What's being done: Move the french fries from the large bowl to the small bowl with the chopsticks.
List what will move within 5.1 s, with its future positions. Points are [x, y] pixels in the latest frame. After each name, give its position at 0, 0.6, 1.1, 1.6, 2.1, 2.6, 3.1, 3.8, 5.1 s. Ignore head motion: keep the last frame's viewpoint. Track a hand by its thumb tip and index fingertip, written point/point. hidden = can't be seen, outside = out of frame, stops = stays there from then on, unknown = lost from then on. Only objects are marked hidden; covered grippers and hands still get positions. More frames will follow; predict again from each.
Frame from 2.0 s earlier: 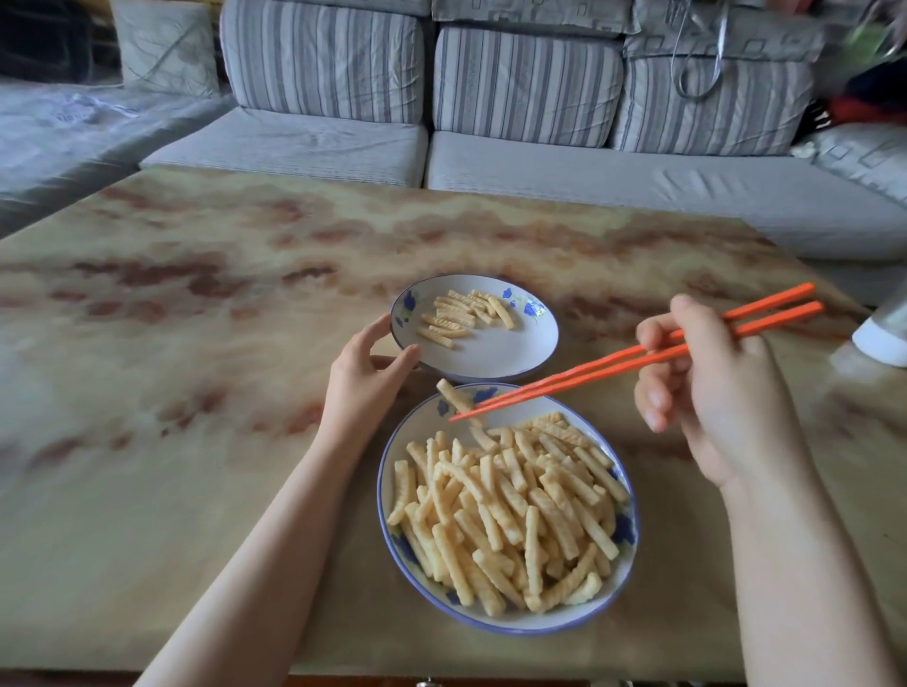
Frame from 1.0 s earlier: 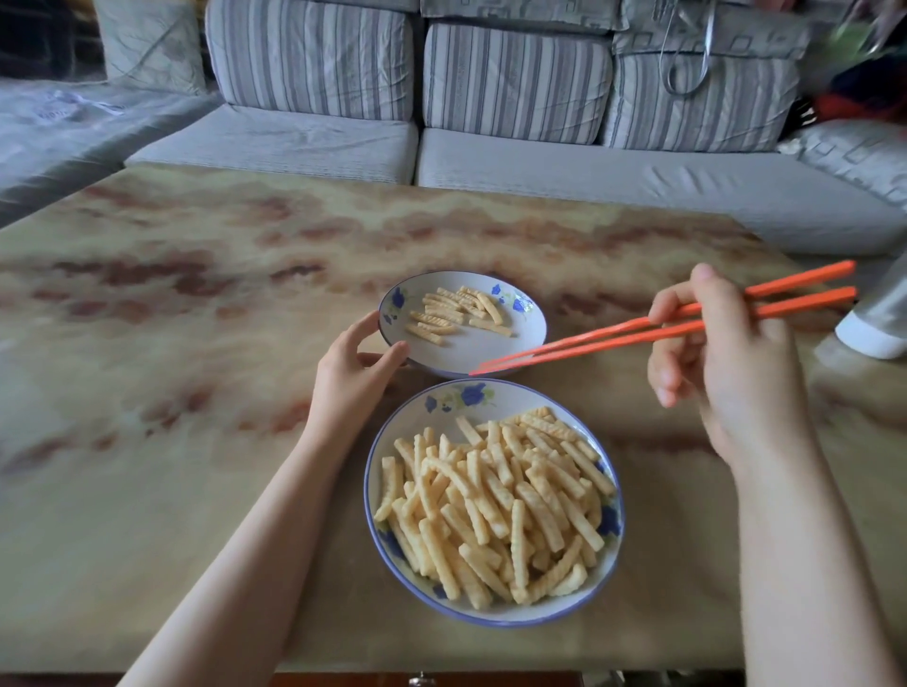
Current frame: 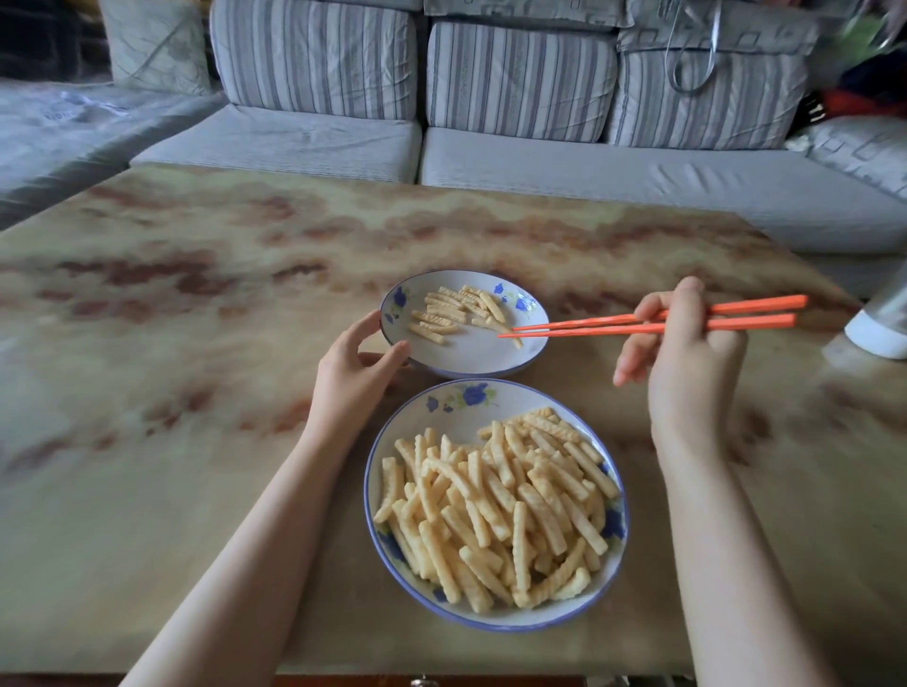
pair of orange chopsticks: [655, 323] [679, 334] [682, 341] [684, 329] [667, 333] [621, 323] [663, 336] [661, 322] [665, 357]
french fry: hidden hidden [503, 415] [478, 380] [463, 437] [463, 437] [463, 437] [457, 352] [474, 330]
french fry: hidden hidden hidden hidden [481, 380] [496, 335] stops
right hand: [689, 283]/[642, 324] [715, 279]/[675, 325] [698, 284]/[665, 341] [714, 277]/[686, 321] [709, 282]/[678, 326] [649, 284]/[605, 321] [693, 275]/[665, 334] [696, 274]/[667, 316] [693, 290]/[672, 354]

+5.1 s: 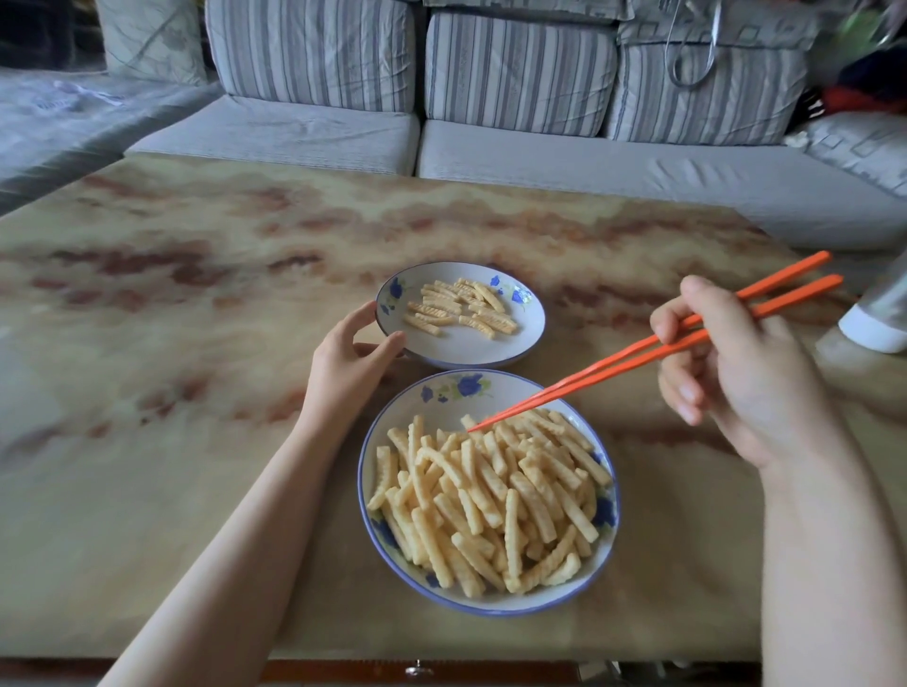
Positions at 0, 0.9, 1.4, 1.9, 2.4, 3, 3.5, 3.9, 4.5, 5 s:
pair of orange chopsticks: [658, 347] [618, 343] [653, 312] [616, 318] [579, 356] [639, 312] [572, 318] [601, 334] [607, 327] [593, 319]
french fry: [471, 425] [449, 416] [469, 327] [461, 333] [461, 333] hidden hidden hidden hidden hidden
french fry: [415, 432] [415, 432] [415, 432] [415, 432] [415, 436] [451, 329] [454, 337] stops
french fry: hidden hidden hidden [404, 441] [404, 441] [404, 441] [404, 441] [404, 441] [416, 400] [461, 349]
right hand: [687, 280]/[664, 343] [639, 282]/[614, 341] [691, 269]/[652, 305] [654, 276]/[617, 314] [608, 283]/[590, 349] [687, 272]/[665, 300] [602, 274]/[553, 316] [634, 265]/[609, 330] [640, 260]/[614, 323] [614, 273]/[571, 319]

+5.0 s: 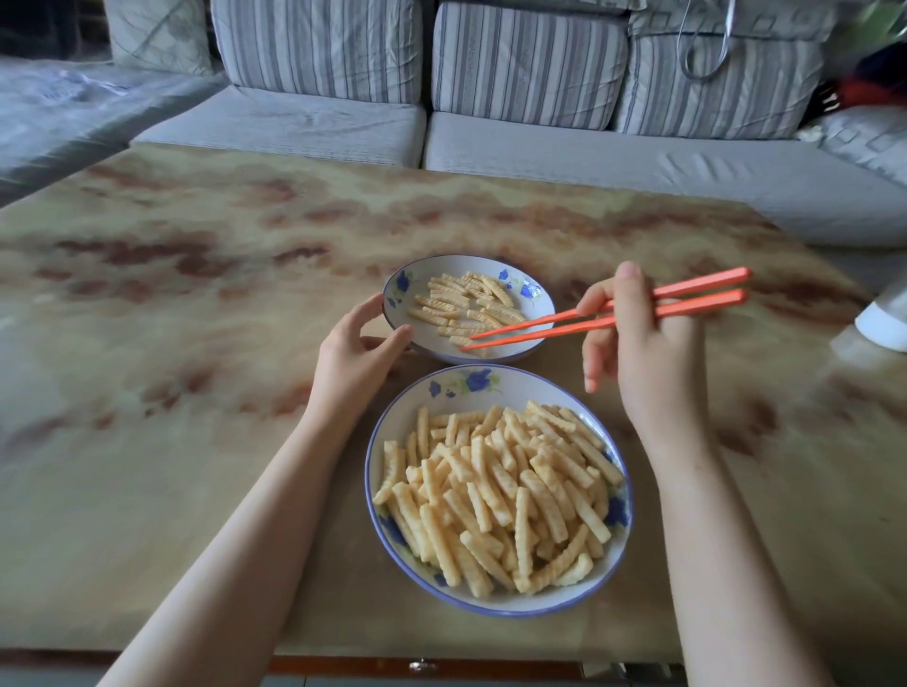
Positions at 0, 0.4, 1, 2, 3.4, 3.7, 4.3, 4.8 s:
pair of orange chopsticks: [608, 314] [653, 312] [639, 336] [637, 313] [584, 308] [593, 304] [635, 339] [618, 335]
french fry: hidden hidden [463, 429] [476, 333] stops
french fry: [422, 431] [422, 431] [422, 431] [422, 431] [441, 326] [426, 326] stops
right hand: [630, 266]/[585, 314] [685, 250]/[648, 308] [658, 271]/[632, 336] [677, 266]/[634, 309] [621, 266]/[577, 306] [628, 259]/[583, 302] [653, 270]/[628, 335] [636, 271]/[608, 334]

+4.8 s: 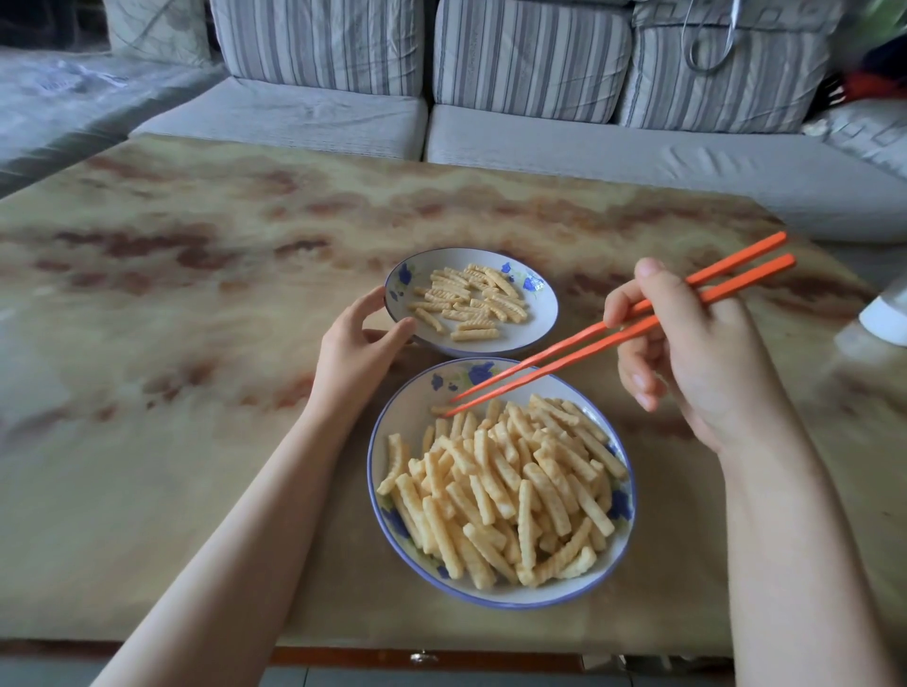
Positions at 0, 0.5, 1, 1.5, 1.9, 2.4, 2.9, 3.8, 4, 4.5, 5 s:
pair of orange chopsticks: [624, 327] [661, 301] [592, 301] [645, 324] [632, 318] [630, 328] [668, 294] [637, 321] [604, 335] [689, 293] [684, 295]
french fry: [445, 411] [458, 342] [444, 334] [443, 334] [443, 334] [443, 334] [443, 334] [443, 334] [443, 334] hidden hidden
french fry: hidden hidden hidden hidden [456, 431] [455, 432] [460, 328] hidden hidden hidden hidden
french fry: hidden hidden hidden hidden hidden hidden [446, 424] [446, 424] [436, 424] [474, 333] [480, 343]
right hand: [642, 263]/[614, 327] [698, 250]/[664, 295] [626, 253]/[580, 296] [670, 256]/[642, 318] [646, 253]/[619, 319] [641, 256]/[627, 330] [701, 245]/[663, 288] [652, 253]/[628, 326] [617, 264]/[599, 336] [720, 238]/[667, 290] [716, 242]/[665, 295]

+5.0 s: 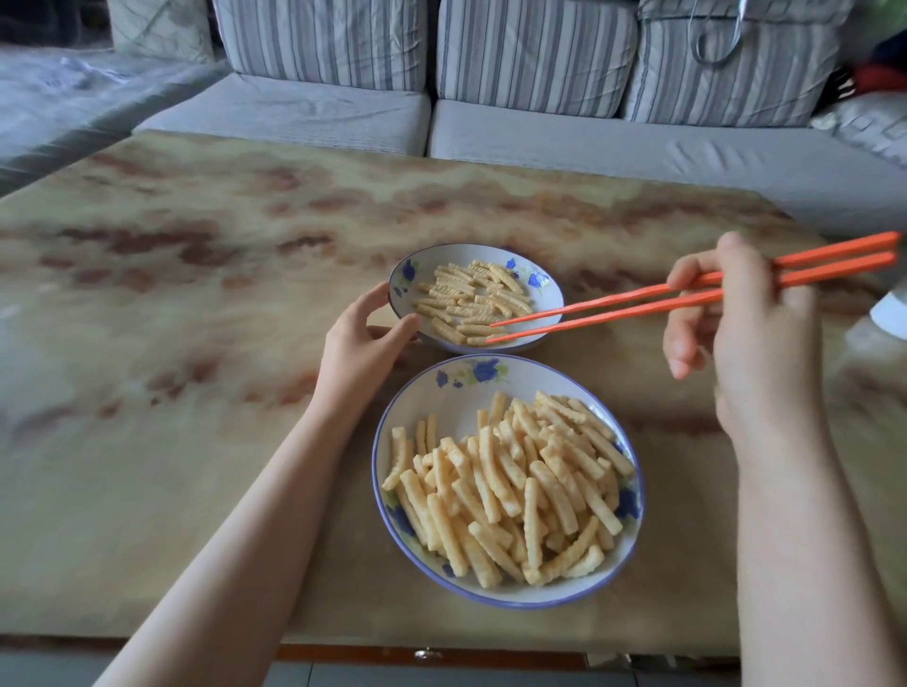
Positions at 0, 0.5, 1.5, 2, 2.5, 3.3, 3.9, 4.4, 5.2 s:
pair of orange chopsticks: [694, 290] [689, 306] [709, 296] [690, 295] [652, 326] [715, 288] [693, 288] [631, 329] [647, 298]
french fry: [497, 407] [497, 407] [489, 329] [519, 318] hidden hidden hidden hidden hidden
french fry: hidden hidden [440, 415] [440, 415] [440, 415] [493, 314] hidden hidden hidden
french fry: hidden hidden hidden hidden hidden [444, 418] [444, 418] [440, 415] [462, 306]
right hand: [728, 235]/[675, 290] [715, 233]/[658, 311] [766, 251]/[719, 287] [731, 253]/[672, 292] [679, 249]/[641, 321] [761, 239]/[691, 279] [736, 233]/[686, 289] [651, 256]/[618, 325] [691, 257]/[638, 294]

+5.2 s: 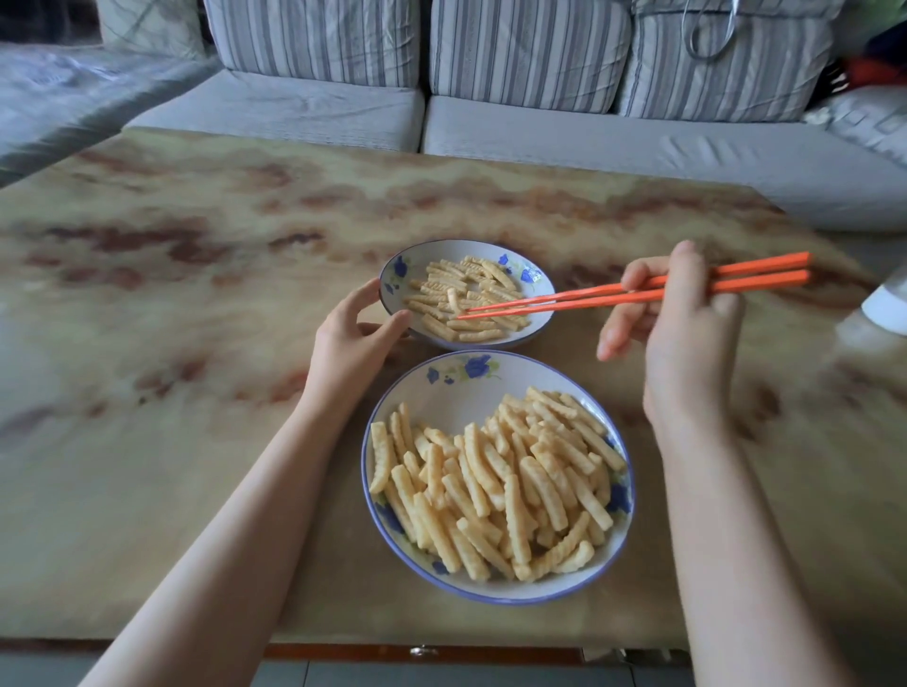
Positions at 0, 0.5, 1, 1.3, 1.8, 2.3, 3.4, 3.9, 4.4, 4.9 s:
pair of orange chopsticks: [636, 292] [572, 292] [610, 317] [589, 325] [640, 297] [606, 290] [568, 329] [584, 320] [593, 318] [632, 295]
french fry: [453, 302] [421, 311] hidden hidden hidden hidden hidden hidden hidden hidden
french fry: [405, 422] [405, 422] [405, 422] [406, 424] [433, 361] [461, 319] hidden hidden hidden hidden
french fry: [380, 456] [380, 456] [380, 456] [380, 456] [380, 456] [380, 456] [395, 437] [404, 416] [409, 426] [419, 363]
right hand: [680, 250]/[627, 288] [611, 246]/[559, 293] [642, 241]/[605, 316] [615, 251]/[584, 322] [683, 240]/[641, 290] [646, 244]/[590, 289] [602, 254]/[570, 324] [619, 249]/[578, 316] [615, 243]/[580, 317] [670, 236]/[631, 290]

